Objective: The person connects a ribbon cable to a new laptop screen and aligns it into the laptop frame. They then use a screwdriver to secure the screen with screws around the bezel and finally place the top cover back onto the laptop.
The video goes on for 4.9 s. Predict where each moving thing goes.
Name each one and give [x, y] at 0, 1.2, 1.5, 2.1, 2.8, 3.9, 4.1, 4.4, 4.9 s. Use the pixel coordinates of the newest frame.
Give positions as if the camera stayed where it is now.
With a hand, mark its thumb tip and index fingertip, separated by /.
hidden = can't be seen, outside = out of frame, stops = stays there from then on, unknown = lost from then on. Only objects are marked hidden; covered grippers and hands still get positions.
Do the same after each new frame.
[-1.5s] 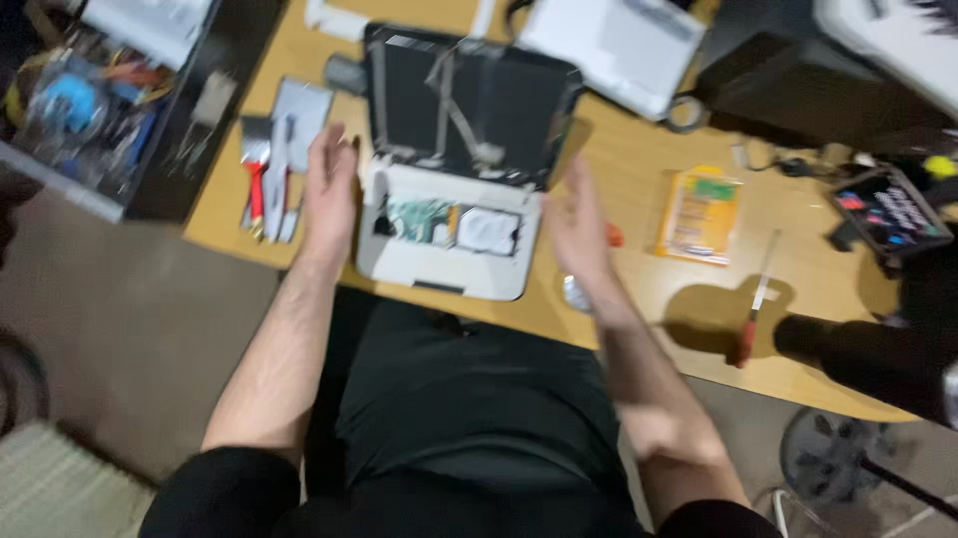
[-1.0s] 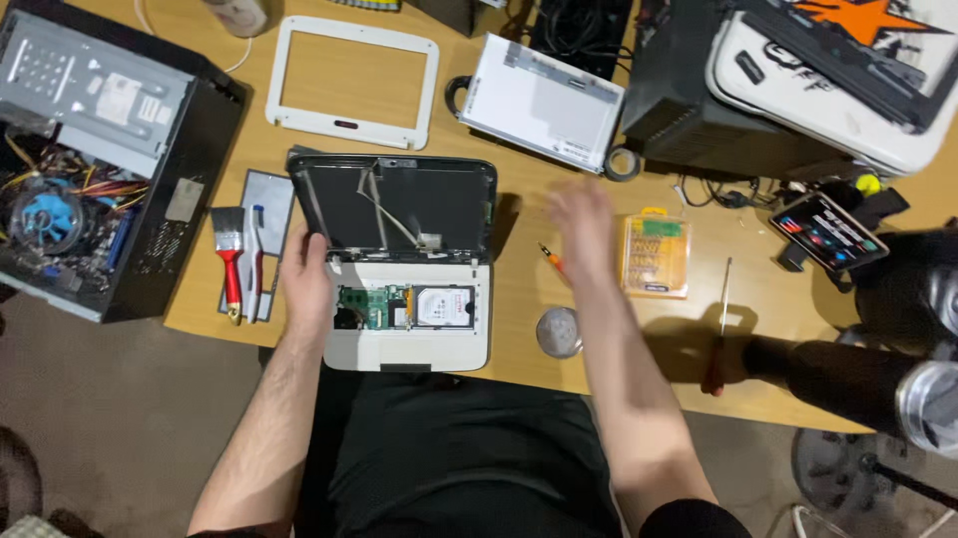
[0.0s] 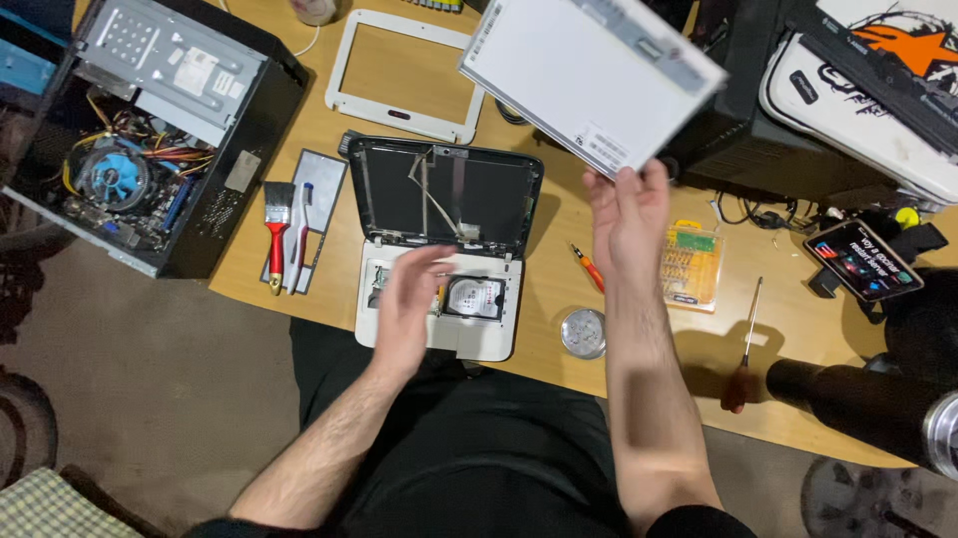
laptop LCD screen panel: [593, 75] [488, 358] [481, 378] [445, 425] [444, 423] [431, 317] [427, 311] [441, 314] [446, 298]
left hand: [432, 277]/[442, 256] [395, 388]/[422, 355] [395, 404]/[397, 382] [361, 400]/[364, 409] [359, 400]/[363, 403] [346, 328]/[353, 312] [325, 303]/[336, 285] [333, 303]/[340, 287] [407, 271]/[418, 270]
right hand: [626, 173]/[635, 154] [552, 388]/[560, 359] [539, 399]/[549, 384] [541, 416]/[545, 425] [524, 409]/[536, 418] [505, 305]/[498, 297] [505, 291]/[490, 288] [529, 304]/[501, 303] [534, 347]/[507, 340]

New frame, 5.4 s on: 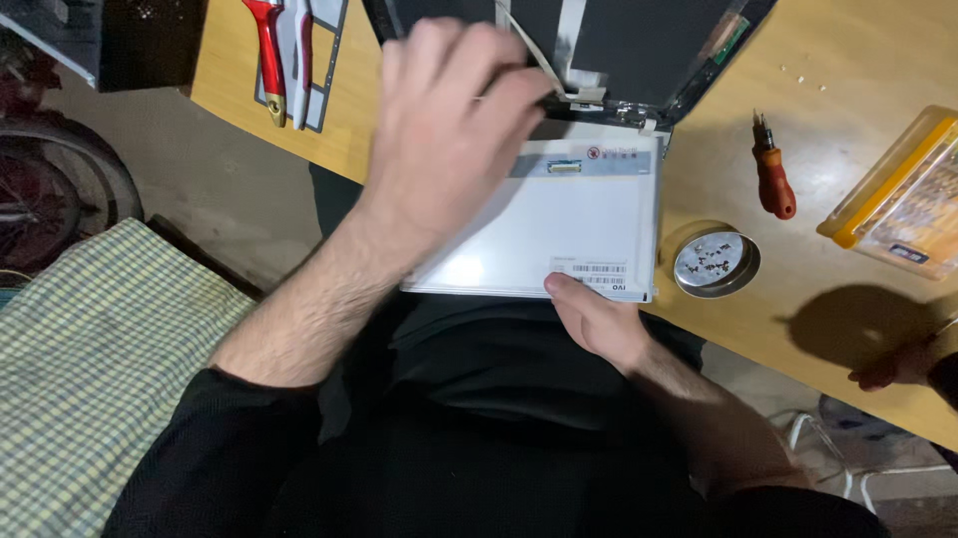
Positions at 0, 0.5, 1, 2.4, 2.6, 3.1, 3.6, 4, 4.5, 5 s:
laptop LCD screen panel: [531, 218] [561, 224] [564, 232] [549, 196] [548, 192] [554, 196] [550, 201] stops
display ribbon cable with yellow-taped connector: [540, 57] [579, 75] [544, 52] [576, 112] [576, 112] [568, 123] [572, 117] [570, 119] stops
left hand: [537, 102]/[538, 80] [547, 86]/[556, 93] [583, 116]/[587, 122] [560, 118]/[553, 127] [553, 119]/[556, 127] [564, 133]/[559, 117] [565, 120]/[553, 119] [560, 120]/[553, 125] [560, 124]/[554, 121] [561, 128]/[551, 123]
right hand: [551, 287]/[566, 225] [563, 294]/[563, 251] [570, 298]/[568, 269] [557, 271]/[588, 205] [556, 267]/[587, 201] [554, 268]/[565, 222] [551, 270]/[550, 240] [548, 266]/[550, 225] [545, 264]/[559, 284] [546, 267]/[548, 237]

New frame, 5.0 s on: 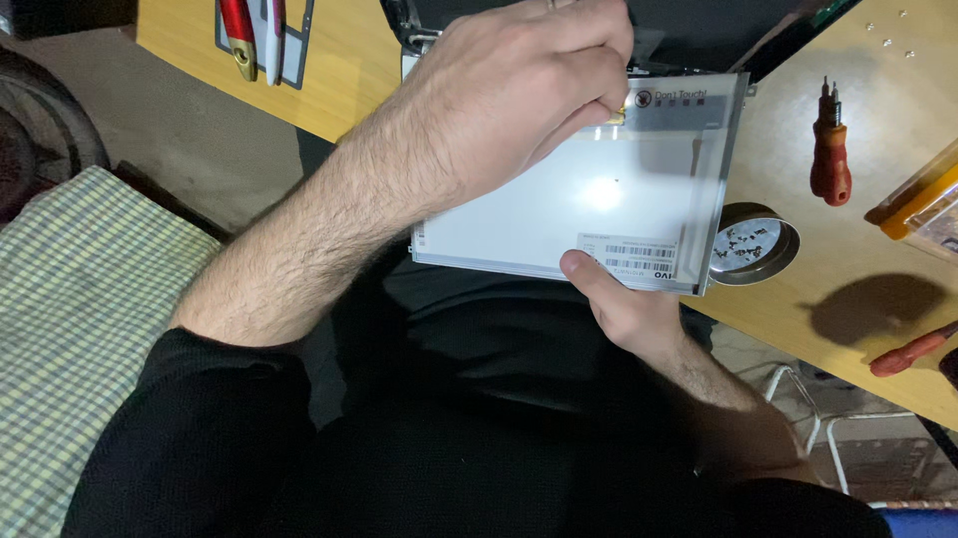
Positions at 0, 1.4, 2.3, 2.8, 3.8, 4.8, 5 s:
laptop LCD screen panel: [575, 182] [577, 174] [580, 175] [580, 175] [584, 161] stops
display ribbon cable with yellow-taped connector: [620, 111] [621, 103] [621, 96] [618, 98] [619, 90] stops
left hand: [611, 114]/[601, 107] [593, 92]/[596, 106] [600, 100]/[598, 105] [593, 96]/[597, 110] [598, 78]/[599, 92] [595, 74]/[598, 80] [581, 62]/[602, 81]
right hand: [571, 262]/[575, 228] [567, 252]/[584, 265] [563, 254]/[579, 187] [561, 257]/[585, 196] [568, 253]/[579, 198] [573, 249]/[582, 211] [574, 247]/[581, 210]

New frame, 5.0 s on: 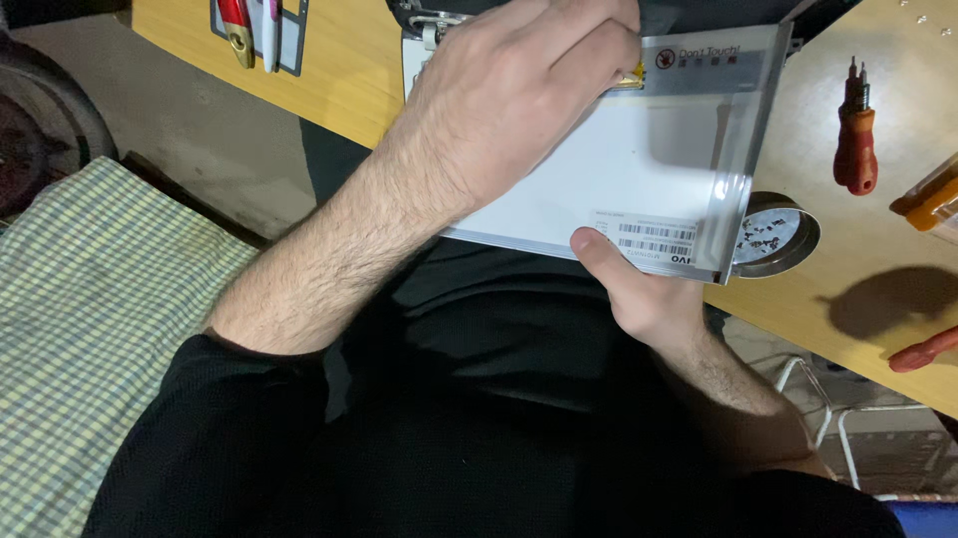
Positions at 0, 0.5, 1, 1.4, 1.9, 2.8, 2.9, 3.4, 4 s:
display ribbon cable with yellow-taped connector: [638, 70] [624, 63] [611, 57] [614, 80] [606, 65] [610, 62] [611, 63] [624, 64] [625, 68]
right hand: [582, 241]/[590, 202] [578, 244]/[587, 196] [575, 249]/[584, 204] [578, 246]/[595, 194] [575, 246]/[591, 176] [577, 251]/[592, 196] stops

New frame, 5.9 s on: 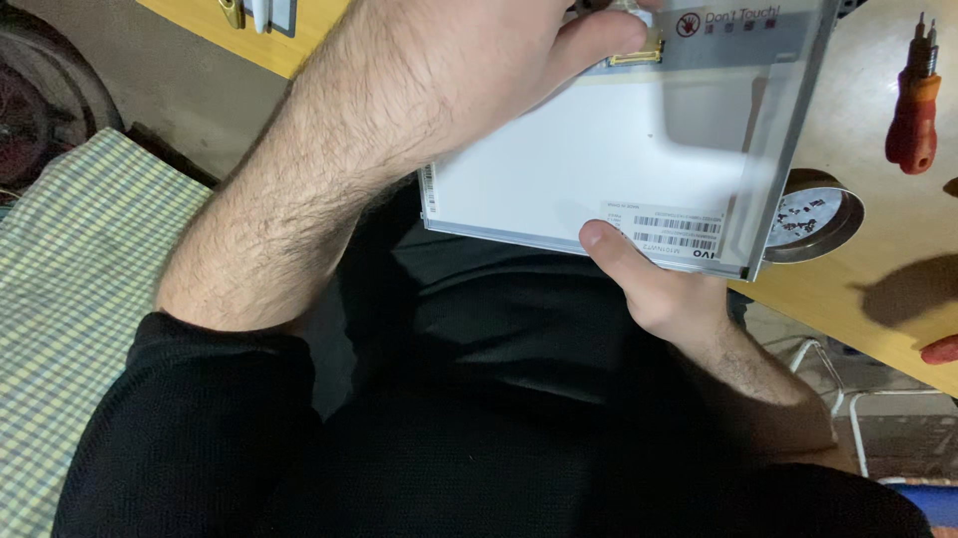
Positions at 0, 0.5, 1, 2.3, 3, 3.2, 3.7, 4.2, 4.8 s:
display ribbon cable with yellow-taped connector: hidden hidden hidden [657, 41] [664, 35] [660, 40] [660, 35] [653, 21] [654, 20]
right hand: [593, 237]/[605, 181] [593, 238]/[601, 184] [594, 234]/[608, 179] [592, 232]/[602, 176] [594, 228]/[604, 171] [588, 234]/[606, 171] [583, 237]/[608, 164] [594, 232]/[616, 168] [594, 230]/[621, 163]

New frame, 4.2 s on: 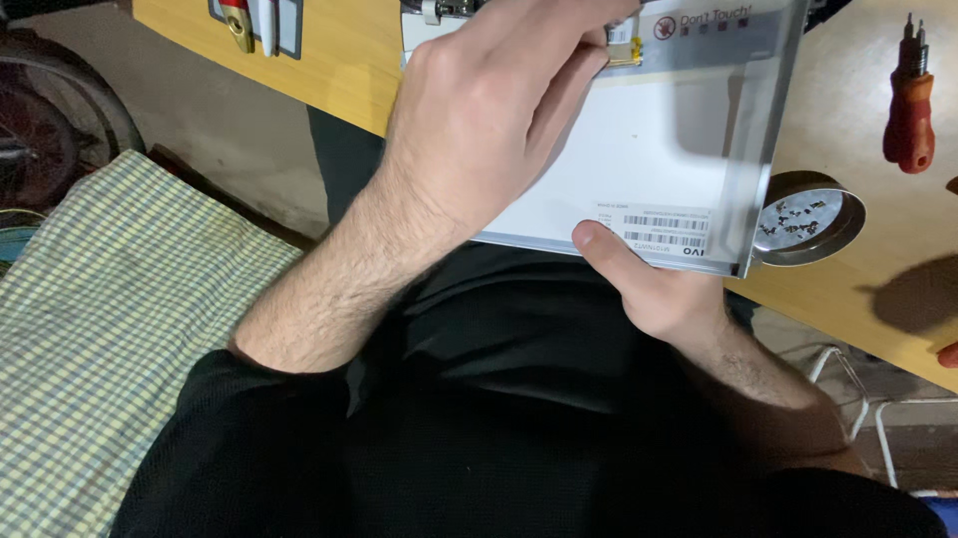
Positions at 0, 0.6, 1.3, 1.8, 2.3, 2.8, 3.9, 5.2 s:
laptop LCD screen panel: [602, 134] [605, 135] [596, 142] [603, 131] [606, 132] [608, 133] [592, 155] [559, 153]
display ribbon cable with yellow-taped connector: [624, 37] [625, 36] [614, 49] [617, 41] [618, 42] [617, 42] [600, 50] [560, 33]
left hand: [583, 48]/[617, 20] [566, 46]/[575, 65] [535, 78]/[576, 59] [586, 51]/[589, 62] [593, 62]/[597, 67] [595, 46]/[587, 53] [600, 157]/[621, 96] [366, 180]/[397, 174]
right hand: [586, 239]/[605, 176] [587, 237]/[609, 171] [578, 241]/[594, 183] [587, 237]/[607, 175] [589, 239]/[603, 176] [588, 239]/[600, 182] [581, 246]/[611, 162] [653, 234]/[684, 174]

